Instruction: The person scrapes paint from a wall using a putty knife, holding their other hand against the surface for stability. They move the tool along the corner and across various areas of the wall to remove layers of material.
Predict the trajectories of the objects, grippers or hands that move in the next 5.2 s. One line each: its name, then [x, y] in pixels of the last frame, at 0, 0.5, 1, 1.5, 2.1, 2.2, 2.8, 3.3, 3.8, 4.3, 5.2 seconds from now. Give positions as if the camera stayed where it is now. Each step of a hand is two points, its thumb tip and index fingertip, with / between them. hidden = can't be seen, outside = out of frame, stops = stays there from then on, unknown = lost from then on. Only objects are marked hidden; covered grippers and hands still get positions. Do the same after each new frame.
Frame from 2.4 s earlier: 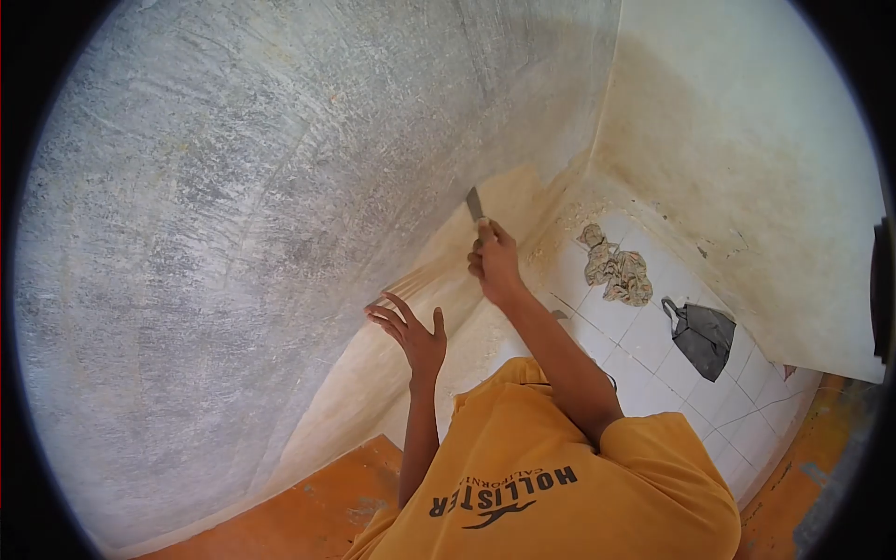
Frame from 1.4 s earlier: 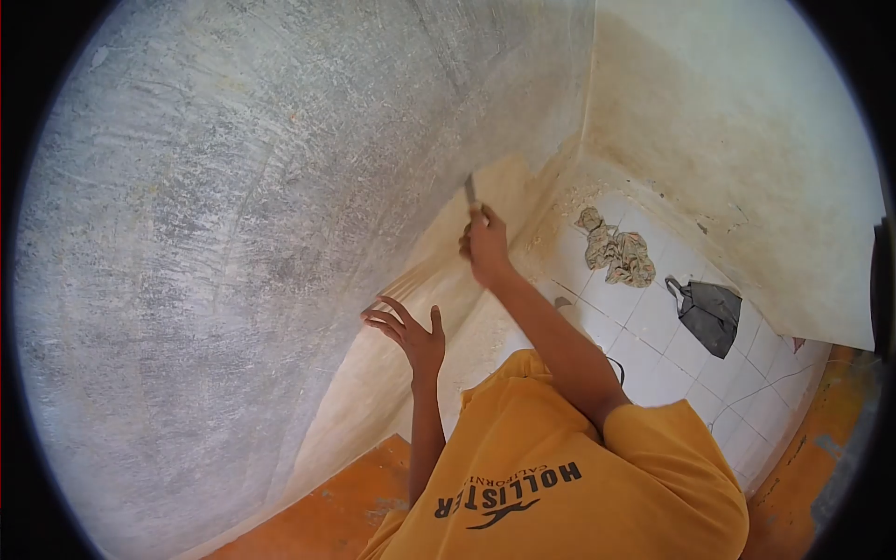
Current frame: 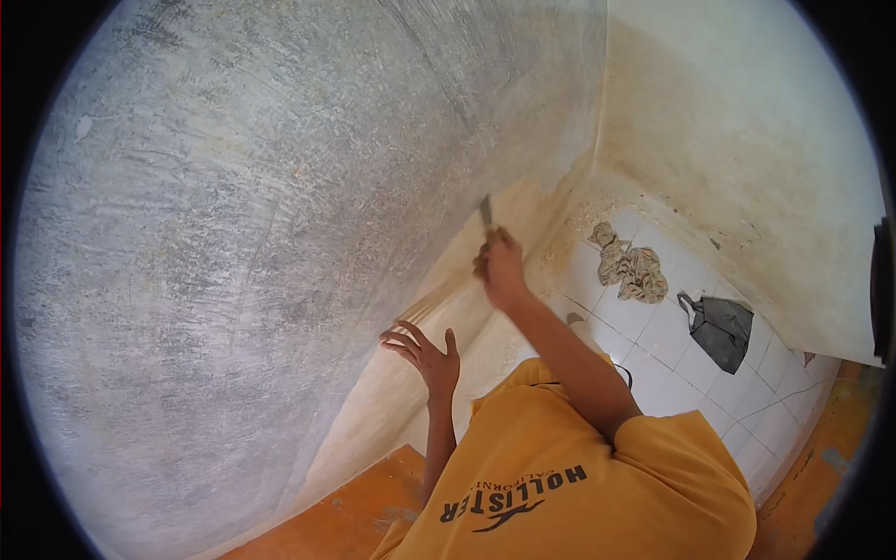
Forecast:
metal putty knife with green handle: [489, 224] [508, 210] [524, 199] [539, 186] [545, 183] [544, 180] [573, 213] [468, 364] [439, 410] [417, 339] [390, 376]
left hand: [449, 331]/[397, 320] [473, 307]/[417, 297] [488, 281]/[432, 273] [488, 274]/[431, 270] [488, 270]/[431, 269] [487, 271]/[430, 269] [487, 292]/[439, 274] [456, 376]/[449, 361] [429, 406]/[407, 396] [417, 335]/[402, 338] [384, 380]/[376, 374]
right hand: [490, 228]/[487, 237] [512, 211]/[512, 219] [524, 200]/[527, 206] [537, 187]/[530, 189] [546, 182]/[546, 185] [544, 183]/[546, 185] [572, 214]/[569, 213] [467, 363]/[458, 341] [442, 409]/[431, 385] [464, 277]/[452, 269] [438, 294]/[429, 292]

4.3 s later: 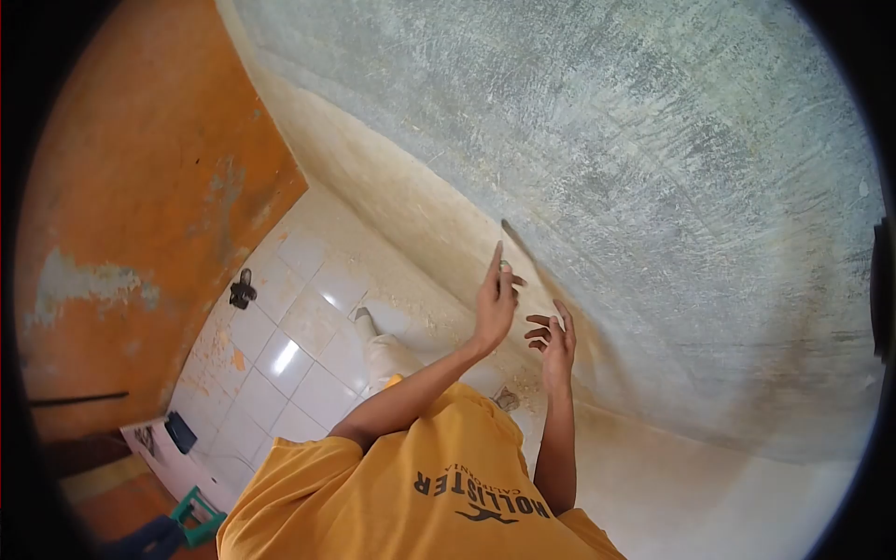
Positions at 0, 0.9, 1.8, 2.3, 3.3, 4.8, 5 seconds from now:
metal putty knife with green handle: [500, 263] [456, 224] [376, 148] [341, 134] [319, 112] [334, 124] [362, 144]
left hand: [509, 268]/[498, 244] [457, 220]/[455, 205] [379, 153]/[372, 142] [344, 129]/[347, 126] [320, 110]/[322, 107] [337, 123]/[343, 122] [360, 144]/[364, 141]
right hand: [554, 317]/[554, 301] [537, 287]/[532, 273] [451, 214]/[453, 201] [443, 214]/[446, 198] [421, 169]/[418, 166] [439, 193]/[441, 187] [433, 194]/[436, 184]

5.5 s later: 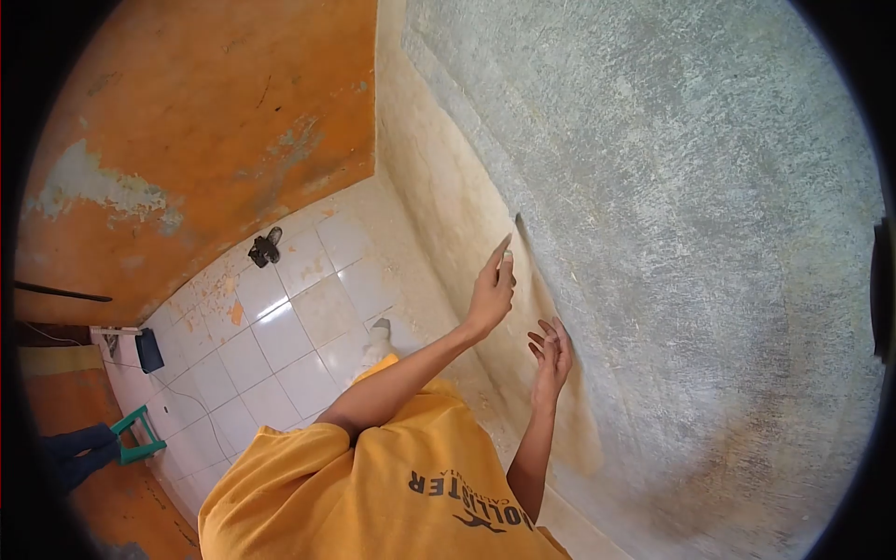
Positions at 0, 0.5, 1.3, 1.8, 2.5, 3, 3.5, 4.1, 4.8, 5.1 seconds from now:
metal putty knife with green handle: [501, 255] [492, 222] [499, 232] [485, 209] [468, 181] [479, 191] [455, 163] [458, 164] [455, 158] [452, 150]
left hand: [513, 258]/[510, 242] [496, 228]/[493, 216] [499, 241]/[503, 230] [491, 214]/[493, 204] [478, 182]/[477, 177] [475, 185]/[477, 183] [460, 160]/[465, 155] [460, 161]/[460, 155] [462, 163]/[463, 158] [457, 154]/[460, 149]
right hand: [550, 336]/[555, 318] [552, 335]/[555, 318] [544, 332]/[547, 315] [543, 344]/[544, 328] [543, 296]/[545, 277] [530, 270]/[532, 257] [518, 248]/[521, 237] [516, 256]/[519, 246] stops

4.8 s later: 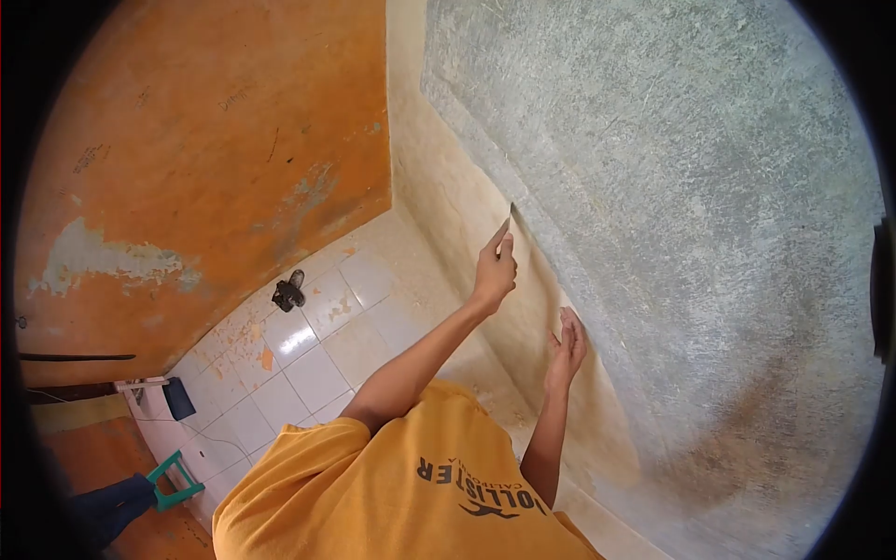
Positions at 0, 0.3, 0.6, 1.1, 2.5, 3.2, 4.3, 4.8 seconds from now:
metal putty knife with green handle: [504, 231] [500, 222] [505, 235] [496, 216] [488, 204] [496, 215] [469, 182] [473, 186]
left hand: [513, 239]/[510, 227] [507, 230]/[506, 218] [509, 236]/[507, 223] [501, 226]/[501, 216] [494, 208]/[495, 202] [494, 215]/[493, 206] [474, 189]/[476, 182] [475, 189]/[477, 184]
right hand: [570, 323]/[569, 309] [572, 324]/[571, 310] [570, 326]/[570, 311] [572, 330]/[571, 318] [571, 326]/[570, 314] [569, 324]/[568, 312] [564, 322]/[565, 309] [556, 310]/[558, 297]

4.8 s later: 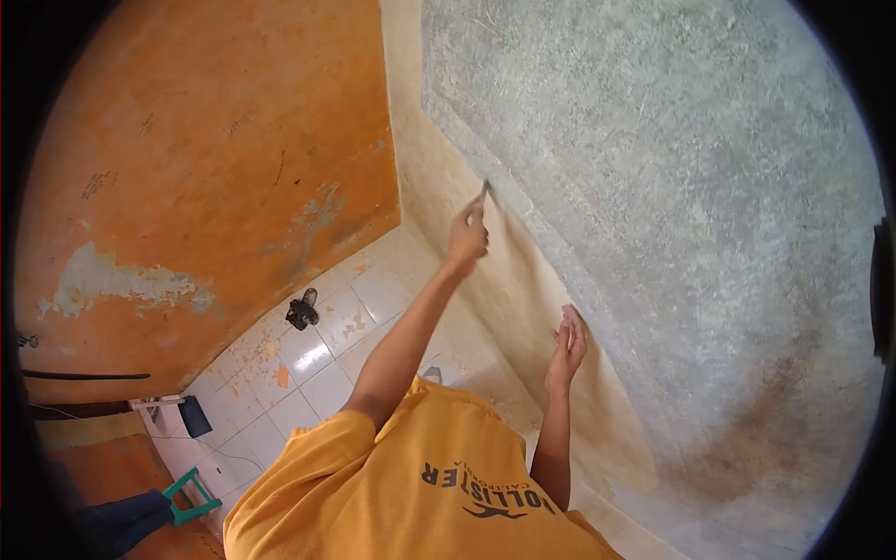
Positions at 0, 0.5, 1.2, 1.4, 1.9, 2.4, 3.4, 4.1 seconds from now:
metal putty knife with green handle: [479, 202] [494, 219] [538, 276] [550, 294] [546, 290] [567, 314] [569, 318] [552, 395]
left hand: [481, 205]/[482, 199] [497, 225]/[499, 218] [539, 290]/[538, 277] [554, 305]/[550, 288] [552, 299]/[548, 283] [574, 331]/[567, 315] [573, 329]/[569, 313] [545, 399]/[540, 385]
right hand: [566, 321]/[568, 307] [579, 345]/[581, 331] [596, 368]/[597, 354] [603, 381]/[605, 366] [616, 402]/[616, 386] [618, 400]/[617, 384] [609, 395]/[605, 381] [548, 405]/[542, 394]

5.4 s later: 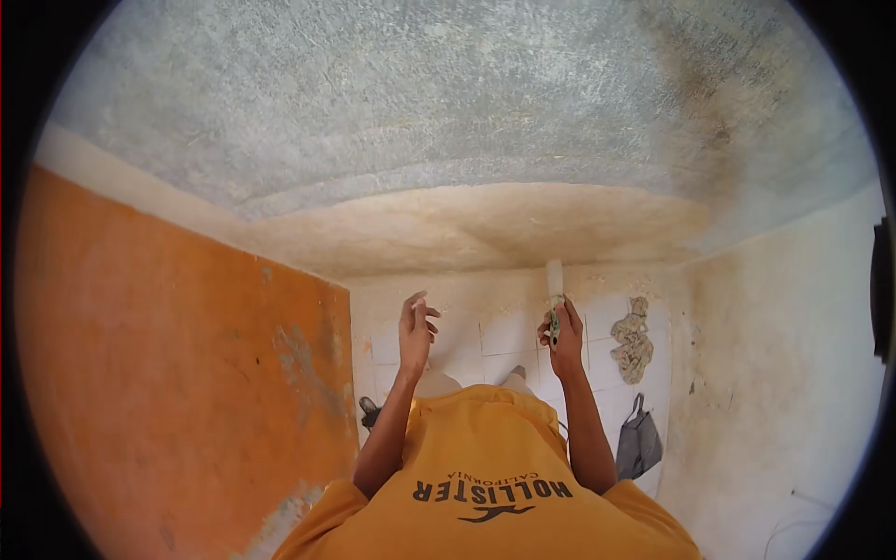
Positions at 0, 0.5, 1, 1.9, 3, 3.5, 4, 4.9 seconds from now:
metal putty knife with green handle: [556, 298] [440, 223] [441, 210] [433, 209] [434, 207] [442, 210] [441, 209] [455, 204]
left hand: [421, 300]/[426, 293] [353, 239]/[322, 204] [353, 225]/[321, 186] unknown
right hand: [557, 306]/[552, 293] [441, 223]/[436, 221] [444, 208]/[436, 210] [436, 205]/[428, 210] [440, 206]/[432, 214] stops

